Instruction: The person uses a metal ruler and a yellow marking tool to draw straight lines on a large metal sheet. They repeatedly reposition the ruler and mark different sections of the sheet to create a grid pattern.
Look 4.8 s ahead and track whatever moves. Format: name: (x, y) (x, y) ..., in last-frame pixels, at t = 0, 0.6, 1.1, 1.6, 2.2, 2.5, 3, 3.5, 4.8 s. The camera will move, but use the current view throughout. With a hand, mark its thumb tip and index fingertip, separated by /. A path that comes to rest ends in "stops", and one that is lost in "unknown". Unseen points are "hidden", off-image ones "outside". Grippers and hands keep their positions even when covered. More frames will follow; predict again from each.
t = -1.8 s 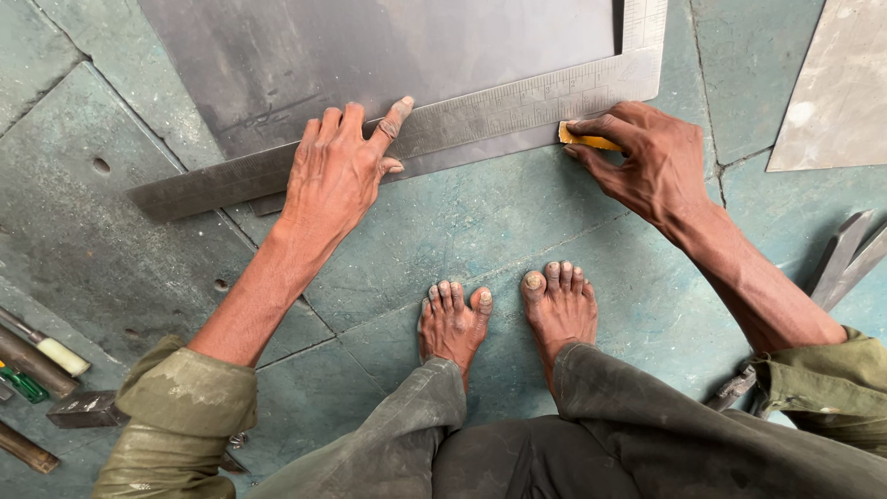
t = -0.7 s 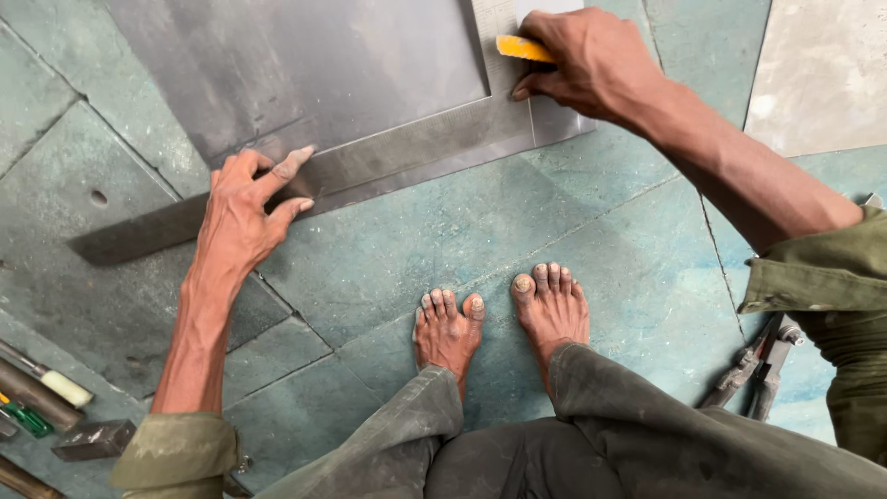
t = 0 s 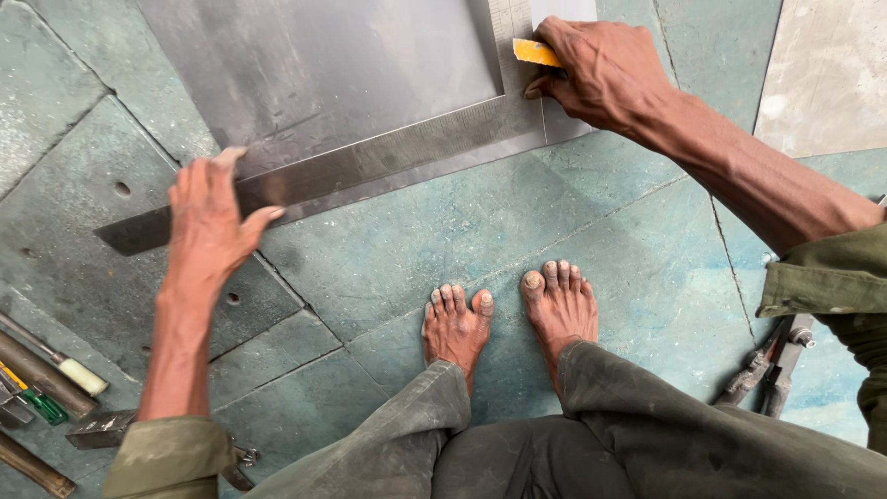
L-shaped steel ruler: (381, 157) (373, 165) (372, 175) (350, 169) (340, 167) (365, 172) (348, 162) (348, 164) (341, 159)
yellow marking tool: (538, 53) (550, 53) (489, 117) (341, 214) (355, 277) (405, 143) (397, 133) (379, 151) (310, 212)
left hand: (283, 209)/(252, 143) (274, 211)/(273, 161) (291, 211)/(286, 171) (285, 204)/(276, 166) (275, 204)/(265, 163) (284, 207)/(275, 169) (277, 204)/(258, 165) (236, 206)/(204, 184) (225, 199)/(197, 175)
right hand: (533, 85)/(565, 54) (530, 90)/(537, 43) (493, 145)/(458, 128) (337, 227)/(331, 206) (337, 259)/(340, 240) (401, 174)/(401, 128) (400, 165)/(400, 123) (380, 186)/(372, 135) (301, 219)/(304, 203)

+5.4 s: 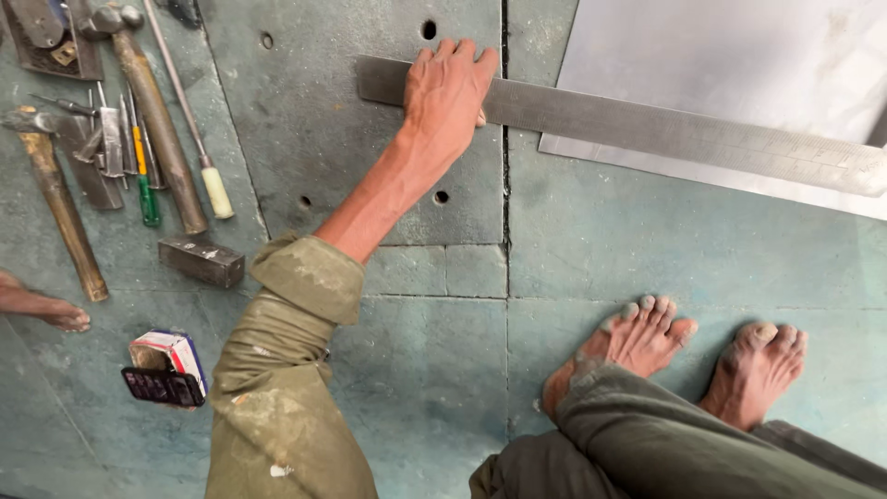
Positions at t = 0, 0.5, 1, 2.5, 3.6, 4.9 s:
L-shaped steel ruler: (665, 133) (674, 143) (773, 94) (716, 150) (710, 115) (846, 111)
yellow marking tool: (780, 201) outside outside hidden outside (745, 167)
left hand: (470, 101)/(474, 60) (480, 144)/(464, 77) (557, 150)/(539, 89) (520, 143)/(514, 92) (521, 168)/(479, 105) (717, 130)/(720, 75)
right hand: (804, 229)/(820, 209) outside outside unknown

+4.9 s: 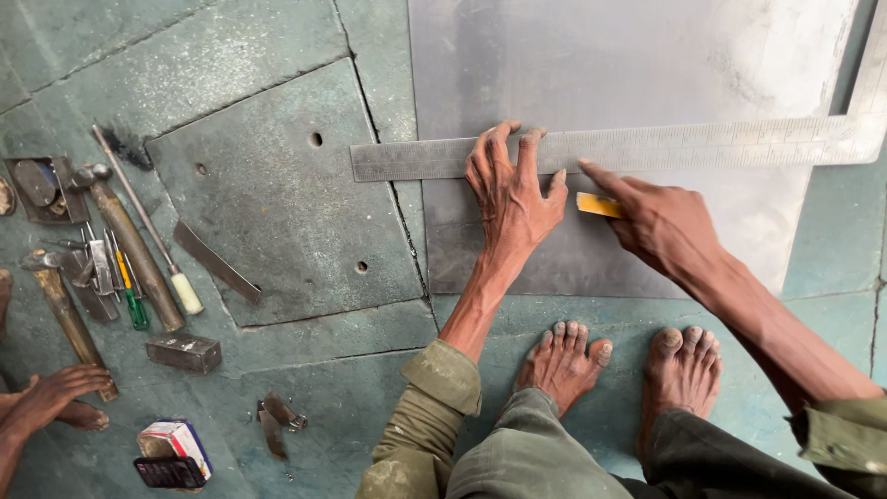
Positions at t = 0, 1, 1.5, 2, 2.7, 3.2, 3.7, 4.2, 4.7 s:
L-shaped steel ruler: (665, 146) (661, 149) (665, 152) (647, 156) (626, 149) (624, 148) (627, 146) (638, 146) (642, 148)
yellow marking tool: (599, 205) (598, 202) (599, 205) (604, 208) (609, 201) (590, 203) (537, 216) (531, 216) (529, 218)
left hand: (562, 177)/(541, 134) (528, 182)/(535, 134) (512, 183)/(527, 131) (419, 178)/(400, 140) (484, 176)/(460, 129) (489, 178)/(467, 132) (490, 176)/(468, 132) (525, 163)/(513, 120) (524, 164)/(516, 120)
right hand: (621, 216)/(591, 160) (620, 208)/(585, 163) (620, 212)/(586, 165) (627, 212)/(586, 164) (628, 215)/(594, 163) (605, 206)/(578, 164) (548, 221)/(520, 171) (548, 213)/(526, 178) (549, 213)/(522, 174)

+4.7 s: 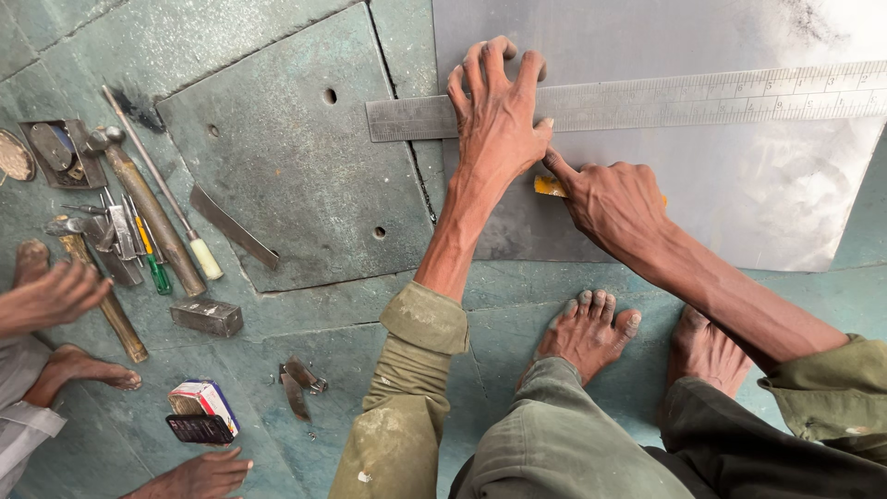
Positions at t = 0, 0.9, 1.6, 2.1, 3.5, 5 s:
L-shaped steel ruler: (679, 101) (696, 98) (686, 85) (708, 81) (697, 76) (697, 65)
yellow marking tool: (550, 186) (664, 126) (863, 237) outside outside (818, 140)
left hand: (544, 125)/(535, 75) (576, 120)/(575, 43) (592, 130)/(593, 68) (621, 116)/(629, 60) (638, 102)/(692, 37) (639, 101)/(683, 39)
right hand: (572, 179)/(542, 137) (705, 134)/(714, 82) (845, 257)/outside outside outside (821, 182)/(835, 179)

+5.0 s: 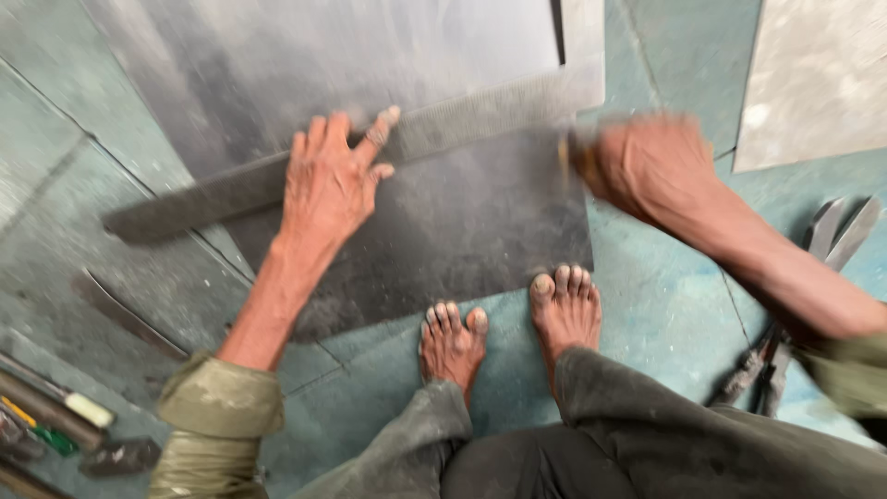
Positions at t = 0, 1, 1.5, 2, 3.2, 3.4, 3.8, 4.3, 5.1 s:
L-shaped steel ruler: (423, 134) (425, 144) (458, 132) (373, 159) (335, 148) (328, 153) (352, 148) (341, 142) (310, 137)
yellow marking tool: (568, 155) (546, 155) hidden hidden (526, 42) (513, 63) (304, 213) (289, 208) (276, 199)
left hand: (390, 177)/(397, 120) (393, 176)/(399, 120) (397, 163)/(424, 120) (211, 244)/(164, 208) (173, 204)/(131, 187) (181, 209)/(139, 190) (185, 203)/(170, 192) (198, 200)/(165, 178) (165, 175)/(166, 174)
right hand: (581, 193)/(596, 183) (536, 169)/(543, 148) (505, 193)/(511, 173) unknown

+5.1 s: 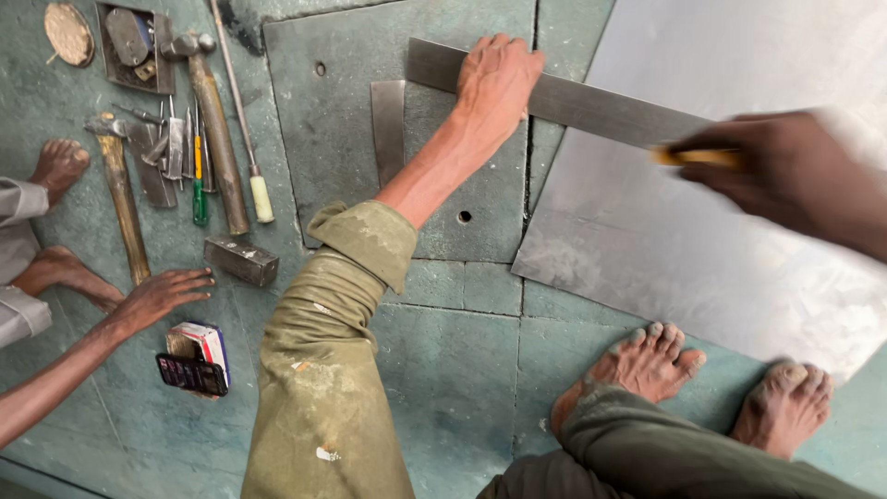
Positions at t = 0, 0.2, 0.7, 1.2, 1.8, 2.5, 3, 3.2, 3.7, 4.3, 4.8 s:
L-shaped steel ruler: (672, 128) (687, 139) (680, 131) (705, 143) (738, 64) outside (875, 237) outside (824, 285) (811, 287) (797, 298)
yellow marking tool: (697, 157) (611, 152) (604, 145) (566, 242) hidden hidden outside outside (835, 454) (831, 444) (818, 447)
large grey metal sheet: (741, 90) (741, 90) (741, 90) (741, 90) (852, 92) outside outside stops
left hand: (518, 81)/(519, 80) (518, 77)/(521, 80) (518, 83)/(523, 78) (530, 89)/(530, 77) (608, 171)/(565, 138) (663, 211)/(650, 243) (720, 209)/(833, 131) (774, 176)/outside (760, 209)/(785, 201) (708, 212)/(747, 200) (699, 212)/(731, 202)
right hand: (633, 200)/(626, 184) (600, 160)/(603, 142) (594, 155)/(601, 145) (562, 240)/(563, 225) (782, 374)/(804, 353) outside (882, 384)/outside (855, 423)/outside (825, 472)/(872, 430) (821, 466)/(848, 423) (806, 458)/(827, 416)

